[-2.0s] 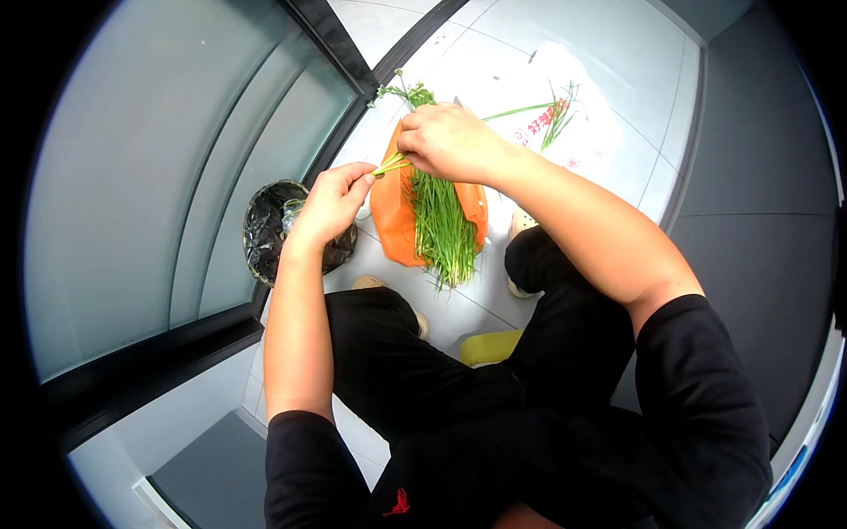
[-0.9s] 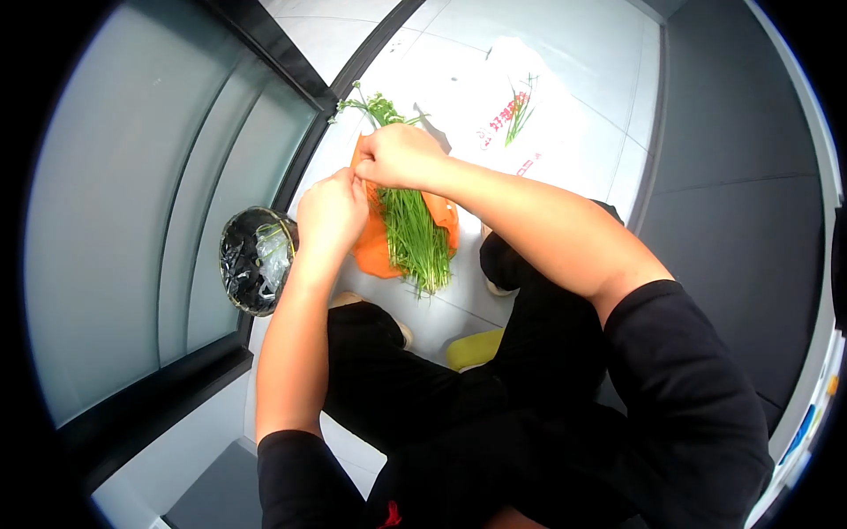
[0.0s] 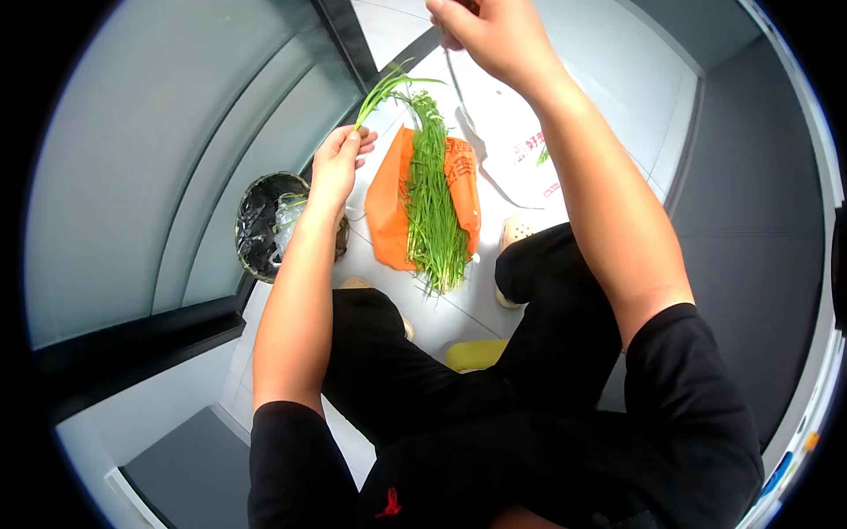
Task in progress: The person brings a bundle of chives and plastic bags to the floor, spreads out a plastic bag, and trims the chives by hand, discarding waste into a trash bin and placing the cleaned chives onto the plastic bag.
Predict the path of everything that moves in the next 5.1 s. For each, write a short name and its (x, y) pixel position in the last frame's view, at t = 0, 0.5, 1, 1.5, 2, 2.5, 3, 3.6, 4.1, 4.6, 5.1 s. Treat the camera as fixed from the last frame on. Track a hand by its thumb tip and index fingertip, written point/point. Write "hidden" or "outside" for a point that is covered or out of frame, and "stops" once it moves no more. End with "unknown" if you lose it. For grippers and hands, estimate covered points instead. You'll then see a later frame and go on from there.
leafy chive stalk: (380, 91) (203, 148) (222, 191) (265, 142) (582, 86) (577, 145) hidden hidden hidden hidden hidden
long single chive leaf: (453, 73) (330, 88) (234, 121) (326, 84) (549, 14) (492, 38) (407, 89) (316, 213) (291, 168) (264, 163) (280, 208)
left hand: (355, 133)/(367, 131) (203, 217)/(213, 204) (248, 191)/(258, 184) (304, 153)/(310, 146) (575, 105)/(575, 111) (501, 150)/(492, 141) (362, 109)/(375, 115) (234, 171)/(256, 180) (257, 154)/(279, 149) (212, 160)/(221, 149) (272, 246)/(267, 227)
right hand: (426, 1)/(427, 7) outside (296, 199)/(301, 201) (389, 153)/(382, 164) (583, 72)/(576, 73) (565, 148)/(562, 151) (494, 105)/(485, 111) (315, 234)/(327, 229) (313, 177)/(315, 189) (322, 171)/(325, 175) (304, 183)/(304, 172)

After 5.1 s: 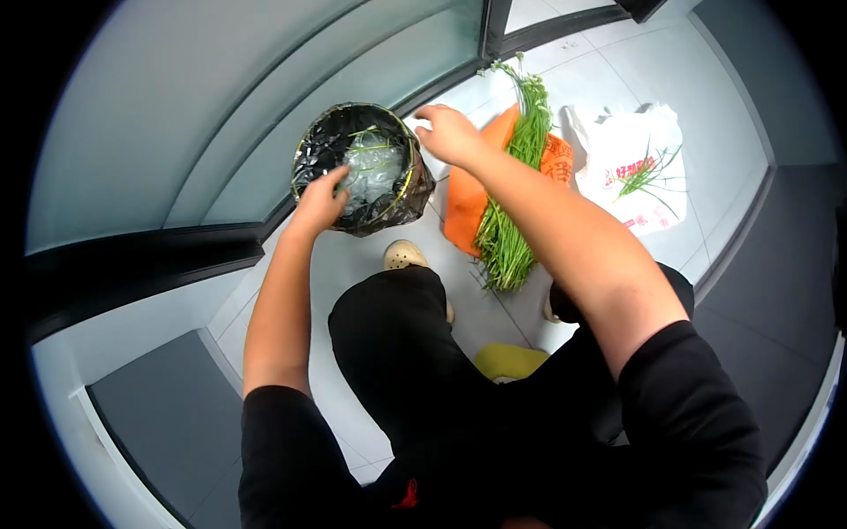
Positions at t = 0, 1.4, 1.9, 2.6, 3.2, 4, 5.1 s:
leafy chive stalk: hidden hidden hidden hidden hidden (507, 244) (532, 206)
left hand: (346, 188)/(345, 164) (466, 164)/(462, 163) (347, 174)/(341, 166) (507, 179)/(505, 166) (484, 174)/(482, 167) (500, 249)/(497, 247) (528, 220)/(527, 226)
right hand: (416, 130)/(417, 117) (471, 158)/(470, 157) (411, 140)/(399, 125) (484, 236)/(484, 236) (512, 215)/(516, 213) (510, 244)/(515, 241) (530, 199)/(529, 213)

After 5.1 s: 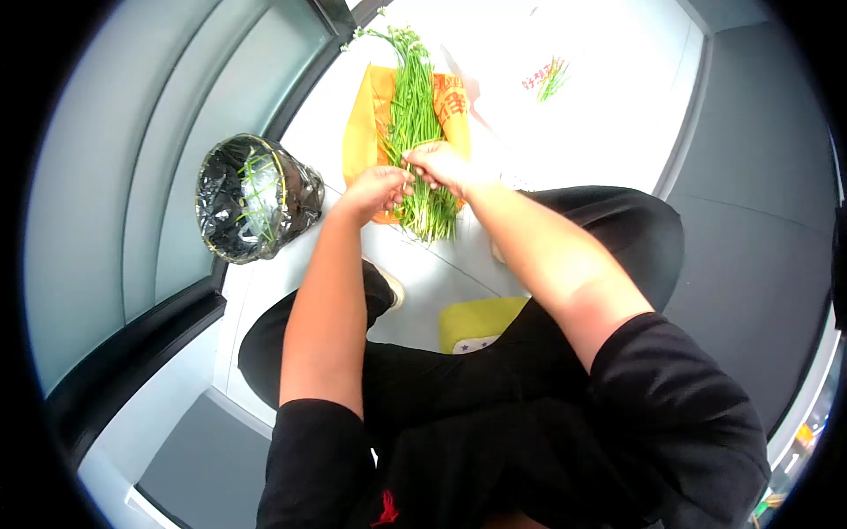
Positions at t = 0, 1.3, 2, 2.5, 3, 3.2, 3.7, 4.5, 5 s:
leafy chive stalk: (409, 159) outside outside outside outside outside outside (420, 1) outside
left hand: (409, 176)/(412, 182) (376, 62)/(392, 76) (388, 57)/(406, 59) (394, 48)/(409, 57) (399, 46)/(409, 61) (395, 50)/(399, 71) (402, 63)/(401, 89) (396, 58)/(401, 66) (386, 56)/(399, 65)
right hand: (404, 153)/(410, 167) (418, 1)/(411, 15) (395, 13)/(412, 35) (409, 1)/(417, 24) (399, 10)/(416, 32) (395, 11)/(411, 33) (406, 5)/(421, 26) (398, 17)/(401, 31) outside/(434, 15)

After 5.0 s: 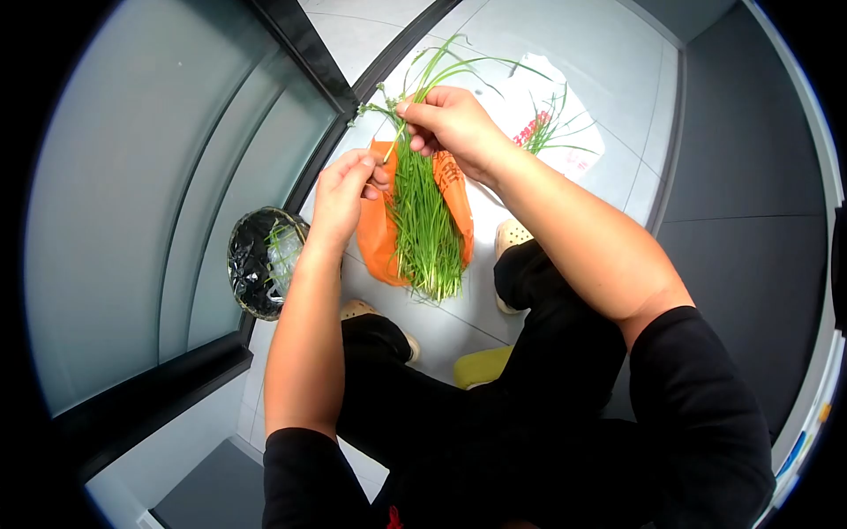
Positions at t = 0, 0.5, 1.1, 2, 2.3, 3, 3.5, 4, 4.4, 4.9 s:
leafy chive stalk: (420, 95) (406, 109) (544, 48) hidden hidden hidden hidden hidden hidden hidden
leafy chive stalk: hidden hidden hidden hidden hidden (392, 197) (397, 144) (378, 142) (395, 120) (448, 72)
left hand: (379, 157)/(390, 162) (383, 152)/(389, 162) (529, 75)/(528, 75) (432, 267)/(428, 266) (426, 272)/(425, 272) (391, 239)/(389, 243) (370, 210)/(382, 203) (377, 181)/(392, 186) (380, 184)/(388, 201) (329, 195)/(338, 205)
right hand: (397, 108)/(409, 122) (385, 127)/(399, 144) (532, 53)/(530, 60) (440, 141)/(448, 139) (415, 212)/(424, 210) (387, 211)/(394, 218) (387, 166)/(395, 175) (368, 169)/(379, 180) (384, 136)/(399, 148) (428, 90)/(429, 99)

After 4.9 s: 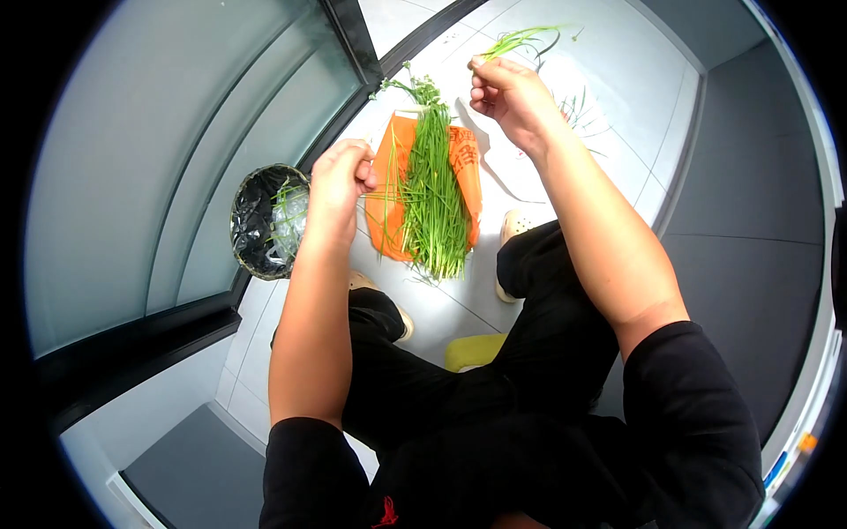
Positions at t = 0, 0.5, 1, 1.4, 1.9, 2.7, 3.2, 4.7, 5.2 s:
leafy chive stalk: (498, 50) (407, 101) (409, 102) (393, 98) (420, 94) (437, 85) (573, 68) hidden hidden
thin chive stalk: (392, 172) (392, 172) (392, 172) (392, 172) (392, 172) (392, 172) (392, 172) (392, 172) (400, 125)
left hand: (362, 146)/(370, 157) (391, 127)/(400, 124) (384, 131)/(389, 139) (323, 121)/(333, 126) (211, 172)/(221, 172) (434, 133)/(436, 150) (473, 121)/(475, 124) (399, 163)/(394, 133) (355, 148)/(333, 127)
right hand: (477, 63)/(475, 72) (400, 133)/(407, 142) (405, 142)/(421, 147) (408, 147)/(425, 147) (416, 129)/(429, 139) (430, 100)/(430, 109) (558, 75)/(557, 81) (414, 112)/(419, 108) (403, 140)/(403, 149)

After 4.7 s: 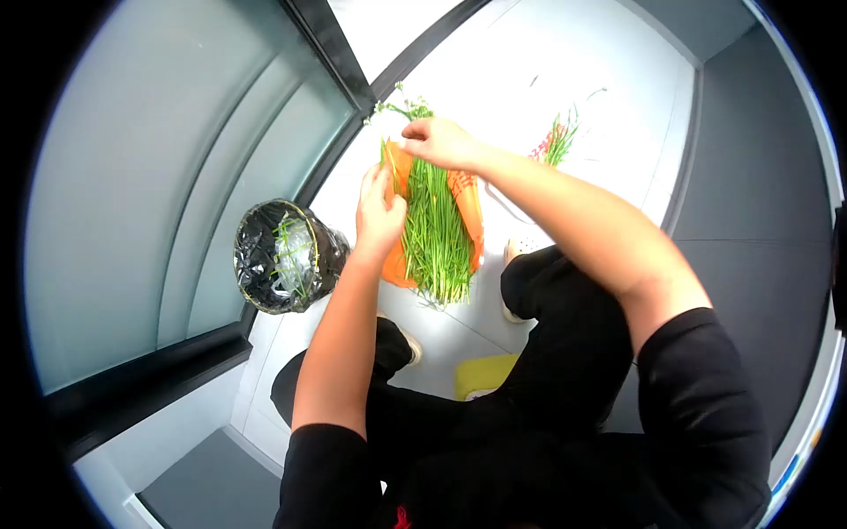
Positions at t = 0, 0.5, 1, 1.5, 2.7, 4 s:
thin chive stalk: (392, 161) (389, 163) (397, 180) (404, 177) (385, 193) (380, 186)
left hand: (392, 198)/(385, 166) (337, 201)/(314, 180) (350, 203)/(348, 203) (257, 234)/(250, 237) (313, 218)/(316, 219) (350, 215)/(351, 210)
right hand: (402, 146)/(407, 139) (384, 188)/(386, 196) (390, 202)/(393, 204) (403, 196)/(402, 209) (381, 218)/(383, 210) (379, 210)/(374, 199)

